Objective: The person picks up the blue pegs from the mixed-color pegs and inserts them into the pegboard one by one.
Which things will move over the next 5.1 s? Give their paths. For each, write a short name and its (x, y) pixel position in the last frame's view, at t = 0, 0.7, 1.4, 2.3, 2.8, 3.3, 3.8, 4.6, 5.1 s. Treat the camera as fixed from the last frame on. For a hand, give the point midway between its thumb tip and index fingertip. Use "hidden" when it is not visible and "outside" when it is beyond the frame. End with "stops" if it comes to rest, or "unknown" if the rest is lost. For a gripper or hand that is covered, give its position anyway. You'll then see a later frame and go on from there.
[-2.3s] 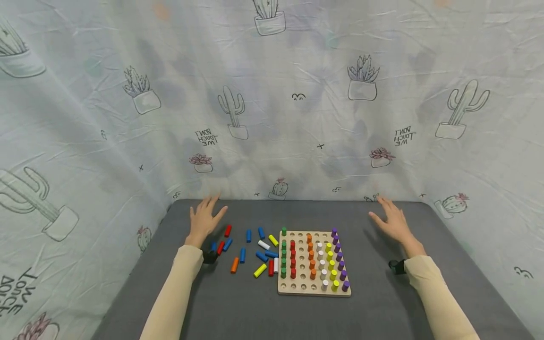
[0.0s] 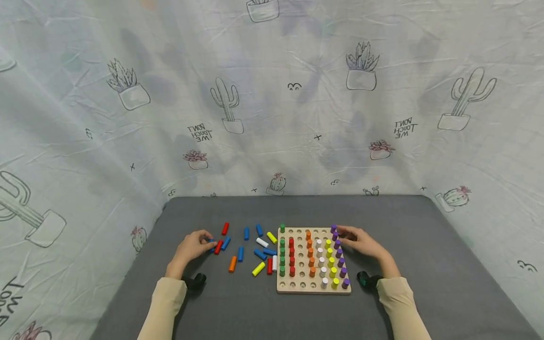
blue peg: (212, 246) (211, 241) (225, 227) (257, 219) (269, 219) (278, 218) (287, 220) (296, 223) (297, 226)
left hand: (209, 244) (209, 238) (223, 226) (256, 218) (268, 219) (277, 218) (286, 219) (294, 223) (297, 226)

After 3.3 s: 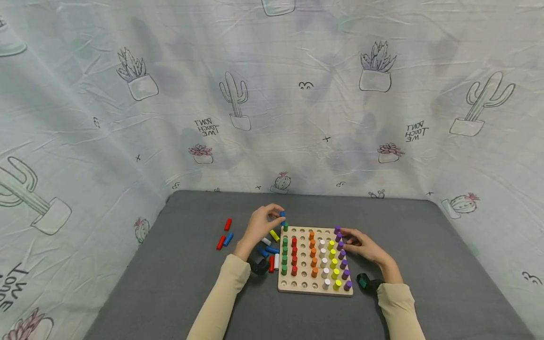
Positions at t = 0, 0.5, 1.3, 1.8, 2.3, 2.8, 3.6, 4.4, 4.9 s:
blue peg: (283, 217) (292, 219) (301, 223) (302, 226) stops
left hand: (281, 217) (291, 218) (299, 223) (301, 225) (302, 226) (302, 228) (299, 226) (280, 223) (268, 225)

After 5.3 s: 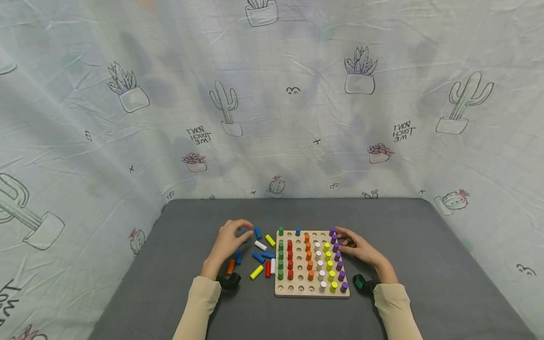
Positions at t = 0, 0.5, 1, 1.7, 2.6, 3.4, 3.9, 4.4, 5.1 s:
blue peg: hidden hidden hidden (225, 242) (227, 237) (241, 234) (250, 232) (256, 230) (274, 229)
left hand: (249, 232) (238, 237) (229, 240) (225, 244) (226, 241) (239, 237) (248, 234) (255, 233) (275, 233)

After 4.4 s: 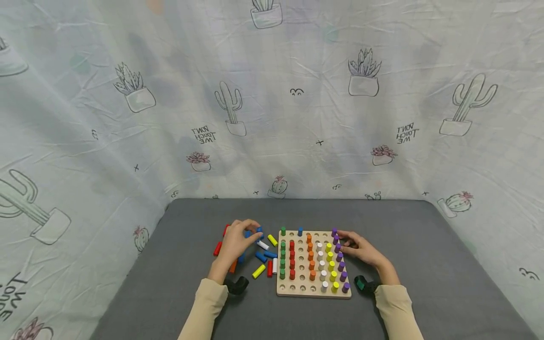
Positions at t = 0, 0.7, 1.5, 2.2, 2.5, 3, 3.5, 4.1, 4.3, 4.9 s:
blue peg: (258, 230) (276, 229) (290, 230) (297, 232) (297, 234) (299, 236) (299, 238) stops
left hand: (258, 232) (277, 232) (290, 232) (296, 234) (298, 236) (299, 239) (299, 239) (300, 237) (297, 236) (279, 233)

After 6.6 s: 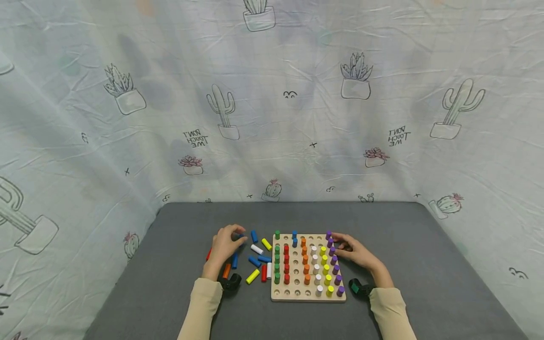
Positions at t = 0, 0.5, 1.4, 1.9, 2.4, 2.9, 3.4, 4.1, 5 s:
blue peg: (241, 237) (241, 239) (241, 238) (243, 235) (245, 232) (250, 230) (255, 230) (265, 231) (279, 236)
left hand: (242, 237) (240, 238) (239, 238) (240, 235) (243, 233) (247, 231) (252, 231) (263, 233) (278, 237)

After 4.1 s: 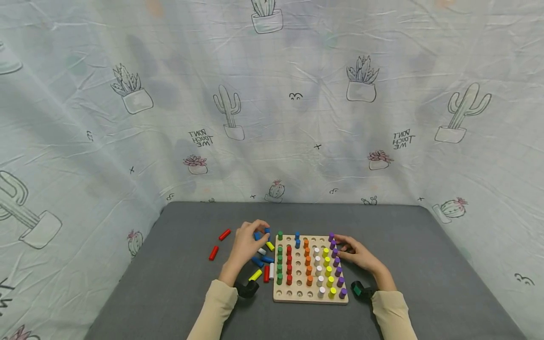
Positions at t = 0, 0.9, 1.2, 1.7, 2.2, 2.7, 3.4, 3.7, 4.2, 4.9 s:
blue peg: (268, 231) (282, 237) (287, 239) (296, 240) (298, 245) (298, 248) stops
left hand: (266, 233) (281, 238) (287, 240) (295, 242) (299, 247) (299, 250) (298, 251) (298, 252) (298, 251) (289, 245)

